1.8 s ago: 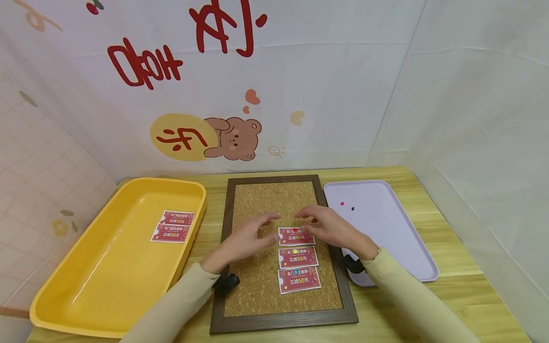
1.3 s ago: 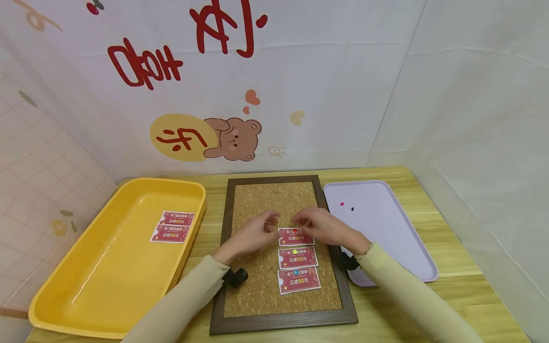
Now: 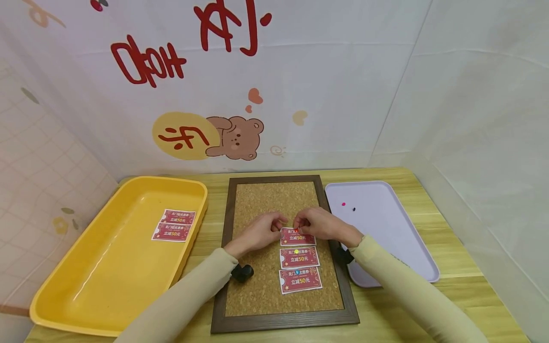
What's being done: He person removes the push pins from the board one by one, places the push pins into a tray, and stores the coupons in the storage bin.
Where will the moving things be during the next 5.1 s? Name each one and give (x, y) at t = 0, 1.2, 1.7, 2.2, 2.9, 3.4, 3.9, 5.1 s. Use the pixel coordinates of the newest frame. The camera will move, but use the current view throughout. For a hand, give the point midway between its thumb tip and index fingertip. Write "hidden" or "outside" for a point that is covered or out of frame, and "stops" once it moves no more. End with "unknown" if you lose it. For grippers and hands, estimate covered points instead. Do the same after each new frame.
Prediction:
red push pin: (298, 230) (297, 230) (297, 230) (297, 229) (298, 230) (298, 230) (298, 229) (305, 220)
right hand: (298, 232) (298, 232) (298, 232) (298, 233) (298, 233) (298, 232) (299, 232) (306, 221)

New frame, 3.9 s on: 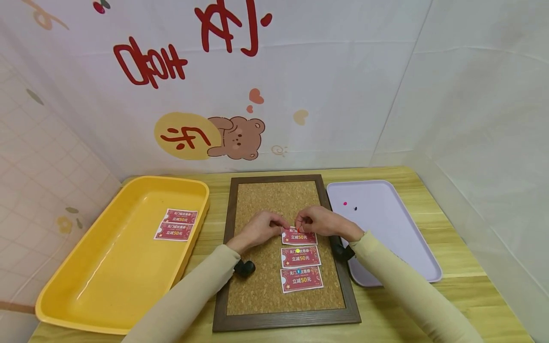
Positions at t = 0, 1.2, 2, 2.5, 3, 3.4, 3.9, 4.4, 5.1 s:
red coupon: (299, 235) (295, 230) (282, 222) (259, 218) (229, 218) (205, 216) (181, 219) (166, 223) (164, 229)
red push pin: (299, 229) (306, 220) (315, 213) (329, 210) (337, 211) (345, 209) (353, 210) (356, 210) (358, 212)
left hand: (286, 231) (281, 223) (266, 216) (240, 213) (209, 212) (183, 208) (158, 212) (144, 216) (145, 220)
right hand: (300, 231) (307, 221) (318, 215) (331, 213) (340, 213) (348, 211) (356, 212) (360, 212) (362, 214)

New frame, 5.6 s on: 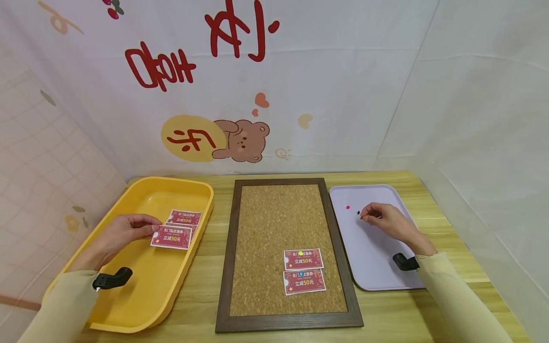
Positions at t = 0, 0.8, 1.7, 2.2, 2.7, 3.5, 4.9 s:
red coupon: (172, 237) (173, 244) stops
left hand: (156, 228) (159, 236) (160, 239) (156, 222) (172, 214) (226, 228) (288, 258)
right hand: (365, 219) (364, 224) (362, 224) (361, 217) (350, 215) (327, 233) (303, 255)

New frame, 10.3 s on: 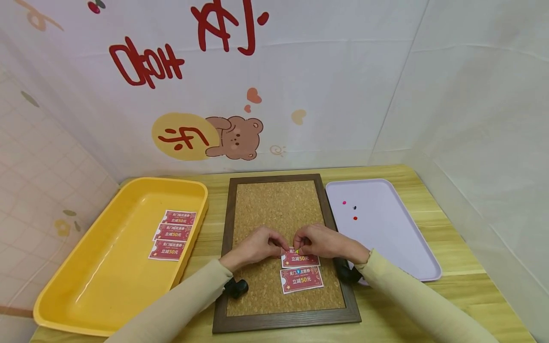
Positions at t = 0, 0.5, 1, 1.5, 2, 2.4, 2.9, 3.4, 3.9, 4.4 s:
red coupon: (300, 257) (300, 257) (301, 259) (301, 252) (293, 236) (278, 228) (245, 215) (210, 216) (184, 220) (167, 228)
yellow push pin: (298, 251) (298, 249) (301, 248) (308, 235) (323, 226) (331, 222) (347, 217) (358, 216) (364, 214) (365, 217)
left hand: (286, 254) (286, 254) (286, 254) (286, 247) (276, 231) (261, 221) (227, 208) (191, 209) (163, 212) (147, 221)
right hand: (299, 254) (300, 253) (302, 252) (310, 237) (323, 229) (334, 223) (349, 219) (362, 219) (367, 217) (368, 219)

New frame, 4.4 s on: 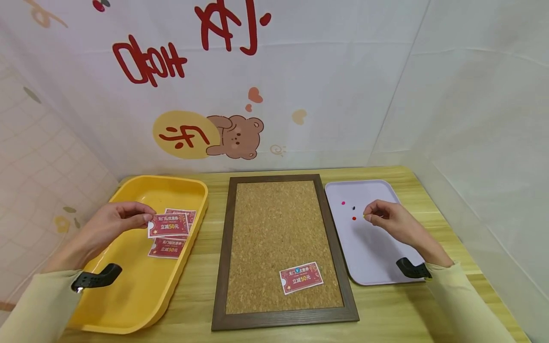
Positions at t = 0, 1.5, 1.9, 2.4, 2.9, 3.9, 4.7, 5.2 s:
red coupon: (168, 225) (162, 259) stops
yellow push pin: (365, 216) (359, 228) (357, 229) (359, 229) stops
left hand: (148, 218) (148, 251) (150, 252) (150, 253) (143, 237) (176, 218) (243, 252) (270, 269)
right hand: (367, 219) (363, 231) (362, 230) (362, 230) (364, 229) (351, 229) (327, 252) (308, 261)

